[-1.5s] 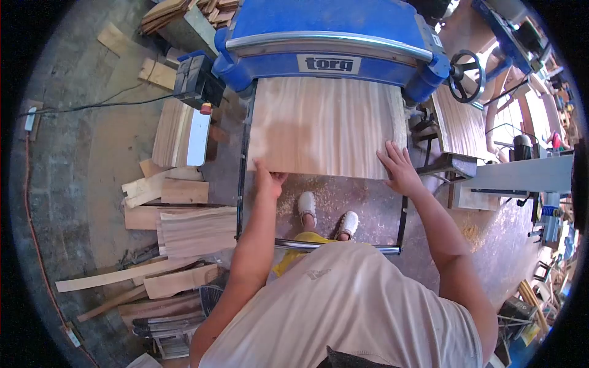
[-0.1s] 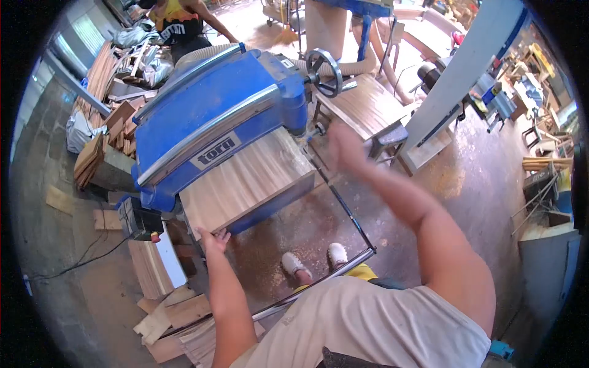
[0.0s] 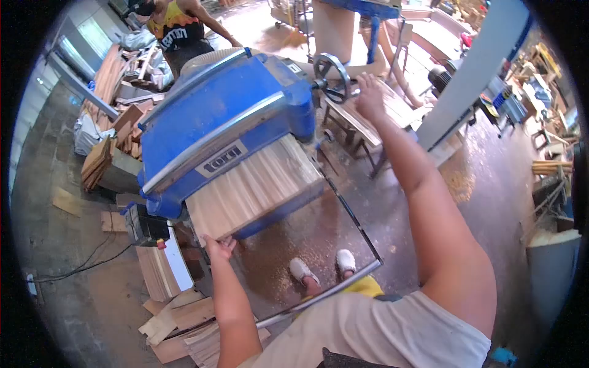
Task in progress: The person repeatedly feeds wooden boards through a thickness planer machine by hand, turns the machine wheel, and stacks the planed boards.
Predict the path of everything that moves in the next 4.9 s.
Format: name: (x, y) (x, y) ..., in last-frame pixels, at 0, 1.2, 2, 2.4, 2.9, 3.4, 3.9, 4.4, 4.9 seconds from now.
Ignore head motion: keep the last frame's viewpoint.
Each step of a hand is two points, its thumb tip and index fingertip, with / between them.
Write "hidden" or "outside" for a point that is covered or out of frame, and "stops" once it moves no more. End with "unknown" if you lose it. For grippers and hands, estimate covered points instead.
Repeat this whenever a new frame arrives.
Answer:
wide wooden board: (253, 187) (249, 180) (244, 171) stops
planer handwheel: (331, 78) (326, 76) (333, 78) (333, 79) (338, 76) (339, 75) stops
left hand: (199, 234)/(217, 233) (197, 222)/(213, 227) (290, 299)/(288, 304) (291, 297)/(289, 305) (327, 276)/(324, 283) (324, 274)/(322, 281) stops
right hand: (361, 97)/(359, 81) (353, 72)/(350, 68) (352, 75)/(353, 69) (352, 74)/(352, 68) (353, 72)/(352, 69) (352, 73)/(351, 70) (349, 67)/(348, 63) stops

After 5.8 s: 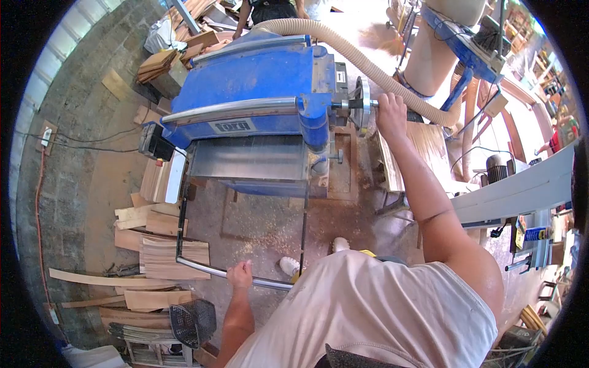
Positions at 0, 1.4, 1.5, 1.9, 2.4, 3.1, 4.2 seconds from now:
left hand: (249, 262)/(246, 267) (250, 261)/(246, 267) (249, 261)/(245, 266) (249, 262)/(245, 265) (249, 262)/(246, 268) (249, 264)/(245, 268) (223, 246)/(226, 243)
right hand: (382, 107)/(381, 101) (378, 84)/(378, 78) (374, 83)/(375, 78) (375, 86)/(372, 74) (349, 82)/(352, 61) (275, 105)/(278, 82) (263, 192)/(279, 164)

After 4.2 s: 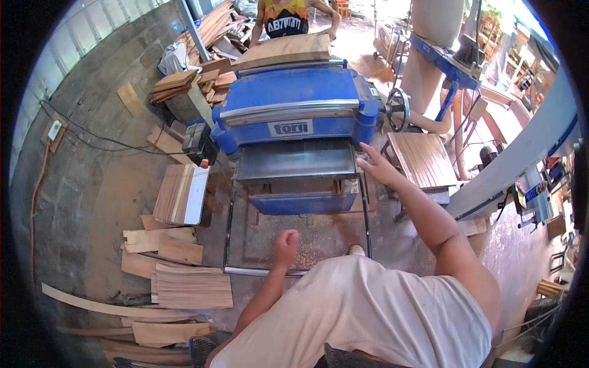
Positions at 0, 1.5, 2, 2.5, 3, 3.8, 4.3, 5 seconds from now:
wide wooden board: (283, 50) (303, 75) (303, 74) (306, 96) (309, 159) (293, 198) (292, 189) (295, 173)
left hand: (297, 237)/(297, 235) (260, 97)/(248, 106) (245, 85)/(237, 96) (236, 116)/(227, 126) (232, 173)/(244, 185) (219, 216)/(239, 225) (265, 234)/(273, 233) (266, 204)/(270, 206)
right hand: (358, 161)/(362, 143) (350, 93)/(363, 94) (352, 81)/(365, 84) (362, 110)/(376, 110) (378, 162)/(373, 172) (353, 199)/(352, 211) (350, 193)/(350, 203) unknown

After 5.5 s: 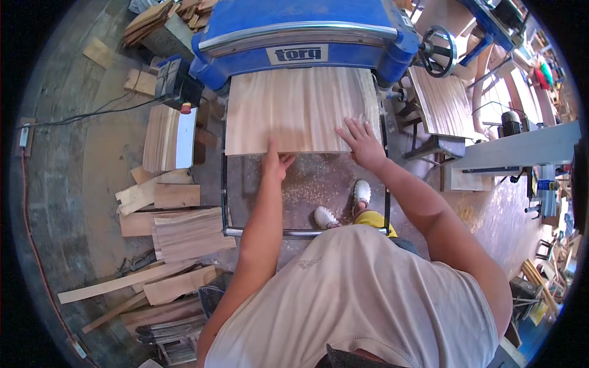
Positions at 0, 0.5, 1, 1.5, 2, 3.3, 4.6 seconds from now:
wide wooden board: (302, 109) (301, 103) (304, 95) (305, 87) (315, 83) (330, 80) hidden
left hand: (272, 137)/(279, 141) (271, 123)/(279, 128) (271, 110)/(278, 116) (271, 95)/(277, 109) (272, 92)/(273, 110) (309, 218)/(303, 220) (304, 225)/(298, 226)
right hand: (351, 154)/(338, 128) (349, 140)/(338, 113) (348, 126)/(337, 101) (357, 167)/(352, 151) (361, 170)/(372, 166) (367, 170)/(371, 168) (361, 170)/(367, 164)

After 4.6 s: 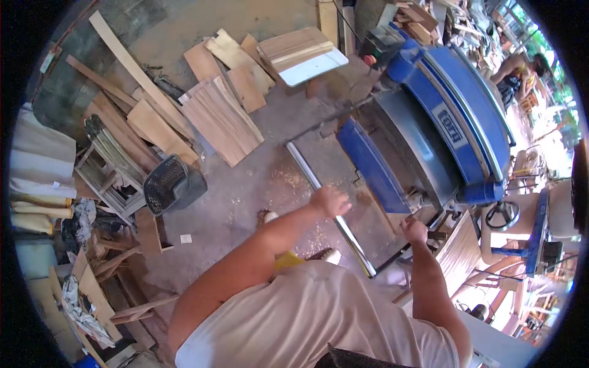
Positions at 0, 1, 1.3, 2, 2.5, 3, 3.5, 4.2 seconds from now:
narrow wooden board with pale edge: (294, 48) (294, 48) (294, 48) (294, 48) (296, 47) (295, 46) (286, 68) (265, 77)
left hand: (349, 207)/(341, 202) (210, 157)/(208, 157) (212, 140)/(211, 143) (241, 67)/(240, 70) (264, 52)/(261, 52) (267, 52)/(264, 53) (261, 76)/(257, 81) (245, 72)/(248, 81)
right hand: (403, 221)/(407, 223) (313, 121)/(315, 119) (302, 103)/(306, 105) (292, 52)/(304, 47) (290, 51)/(300, 59) (287, 60)/(292, 64) (291, 90)/(292, 94) (276, 92)/(272, 100)

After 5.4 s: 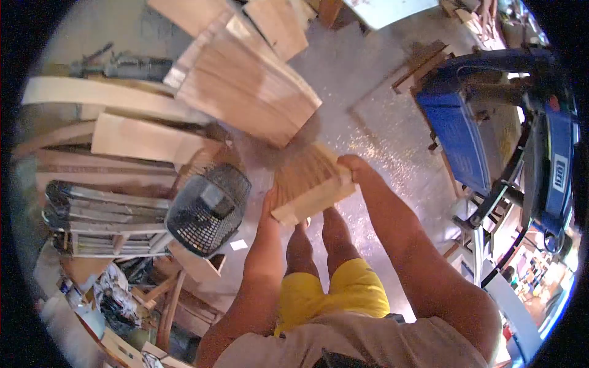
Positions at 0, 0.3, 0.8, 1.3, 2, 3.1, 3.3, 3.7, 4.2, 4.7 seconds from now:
narrow wooden board with pale edge: (308, 175) (299, 164) (290, 155) (281, 145) (271, 132) (255, 113) stops
narrow wooden board with pale edge: (319, 201) (309, 185) (299, 163) (291, 158) (289, 147) (325, 242) (365, 277) (490, 293) (517, 252) (525, 225)
left hand: (277, 185)/(288, 184) (272, 173)/(283, 171) (257, 161)/(265, 156) (248, 158)/(255, 160) (237, 146)/(241, 149) (290, 269)/(293, 266) (290, 317)/(284, 297) (417, 337)/(422, 314) (501, 265)/(498, 252) (513, 234)/(501, 220)
right hand: (337, 160)/(333, 161) (320, 139)/(319, 140) (312, 116)/(312, 116) (394, 60)/(410, 57) (347, 140)/(364, 120) (370, 276)/(371, 257) (390, 340)/(398, 313) (465, 320)/(459, 304) (501, 276)/(493, 270) (513, 251)/(503, 247)

